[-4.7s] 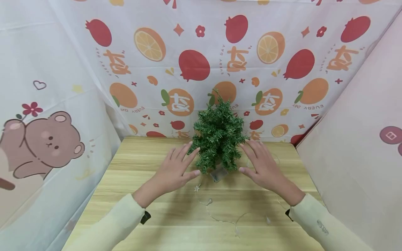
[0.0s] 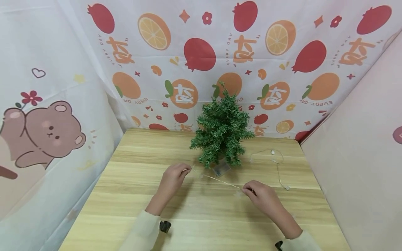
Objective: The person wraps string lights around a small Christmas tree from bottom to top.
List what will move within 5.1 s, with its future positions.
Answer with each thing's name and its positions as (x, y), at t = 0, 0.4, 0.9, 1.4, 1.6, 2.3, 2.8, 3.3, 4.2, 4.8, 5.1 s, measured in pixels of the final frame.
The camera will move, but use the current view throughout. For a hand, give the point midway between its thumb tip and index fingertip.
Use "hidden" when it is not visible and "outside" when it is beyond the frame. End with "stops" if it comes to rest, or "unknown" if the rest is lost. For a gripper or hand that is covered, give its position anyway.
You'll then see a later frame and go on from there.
string lights with small ornaments: (239, 188) (240, 182) (243, 178) (254, 170) (258, 169) (268, 159) (267, 155) (265, 151) (271, 151) (275, 154) (279, 154)
left hand: (180, 171) (179, 162) (182, 153) (190, 151) (193, 153) (201, 155) (204, 156) (234, 158) (262, 149) (262, 148) (262, 145)
right hand: (233, 193) (234, 187) (239, 183) (252, 176) (256, 174) (265, 162) (264, 157) (262, 153) (262, 150) (269, 157) (276, 163)

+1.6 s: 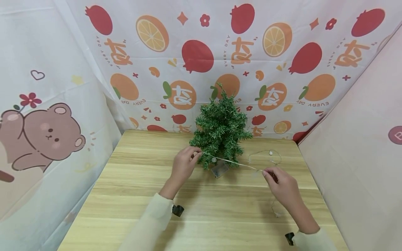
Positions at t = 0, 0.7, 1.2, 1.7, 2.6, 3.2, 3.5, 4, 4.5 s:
string lights with small ornaments: (256, 169) (266, 159) (264, 155) (263, 151) (269, 151) (273, 154) (277, 154) (280, 153) (283, 153)
left hand: (191, 154) (199, 156) (202, 157) (233, 158) (260, 149) (260, 148) (260, 145) (260, 143) (258, 141)
right hand: (255, 175) (263, 162) (262, 157) (260, 153) (260, 151) (267, 158) (273, 163) (283, 168) (292, 173)

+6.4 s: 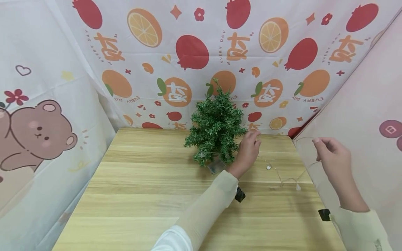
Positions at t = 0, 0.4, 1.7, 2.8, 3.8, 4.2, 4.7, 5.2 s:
string lights with small ornaments: (286, 139) (287, 141) (281, 126) (277, 115) (257, 104) (247, 100) (235, 103) (216, 108)
left hand: (252, 136) (260, 135) (274, 113) (267, 97) (246, 70) (236, 66) (221, 64) (212, 66)
right hand: (305, 142) (300, 135) (273, 134) (265, 140) (246, 139) (237, 140) (225, 137) (201, 132)

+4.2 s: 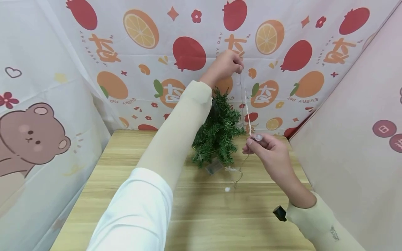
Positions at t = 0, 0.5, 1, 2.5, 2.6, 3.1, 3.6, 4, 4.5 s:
string lights with small ornaments: (246, 101) (233, 105) (215, 110) (189, 131) (190, 133) (192, 142) (196, 152) (203, 156) (217, 154)
left hand: (233, 68) (219, 65) (209, 67) (181, 93) (181, 96) (178, 106) (178, 115) (178, 120) (179, 124)
right hand: (237, 142) (225, 139) (201, 134) (176, 161) (177, 162) (184, 170) (193, 182) (205, 181) (222, 167)

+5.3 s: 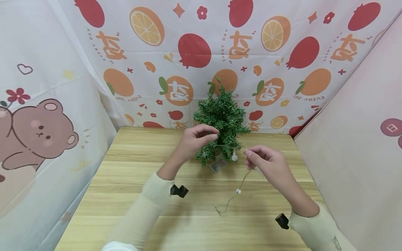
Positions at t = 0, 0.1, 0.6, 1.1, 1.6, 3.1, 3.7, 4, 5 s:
string lights with small ornaments: (234, 151) (234, 151) (242, 148) (250, 147) (257, 145) (264, 135) (275, 138) (277, 140) (265, 98)
left hand: (206, 135) (216, 139) (232, 145) (238, 144) (242, 140) (248, 134) (282, 125) (289, 121) (261, 80)
right hand: (235, 155) (235, 154) (235, 151) (246, 154) (267, 156) (312, 141) (299, 129) (292, 122) (266, 113)

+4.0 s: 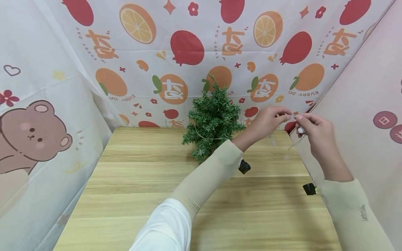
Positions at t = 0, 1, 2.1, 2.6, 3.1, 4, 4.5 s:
string lights with small ornaments: (271, 136) (259, 94) (241, 86) (226, 86) (222, 90) (199, 106) (201, 112)
left hand: (283, 117) (254, 77) (233, 49) (219, 49) (207, 52) (188, 74) (191, 85)
right hand: (286, 117) (260, 110) (240, 106) (230, 106) (213, 100) (186, 118) (191, 123)

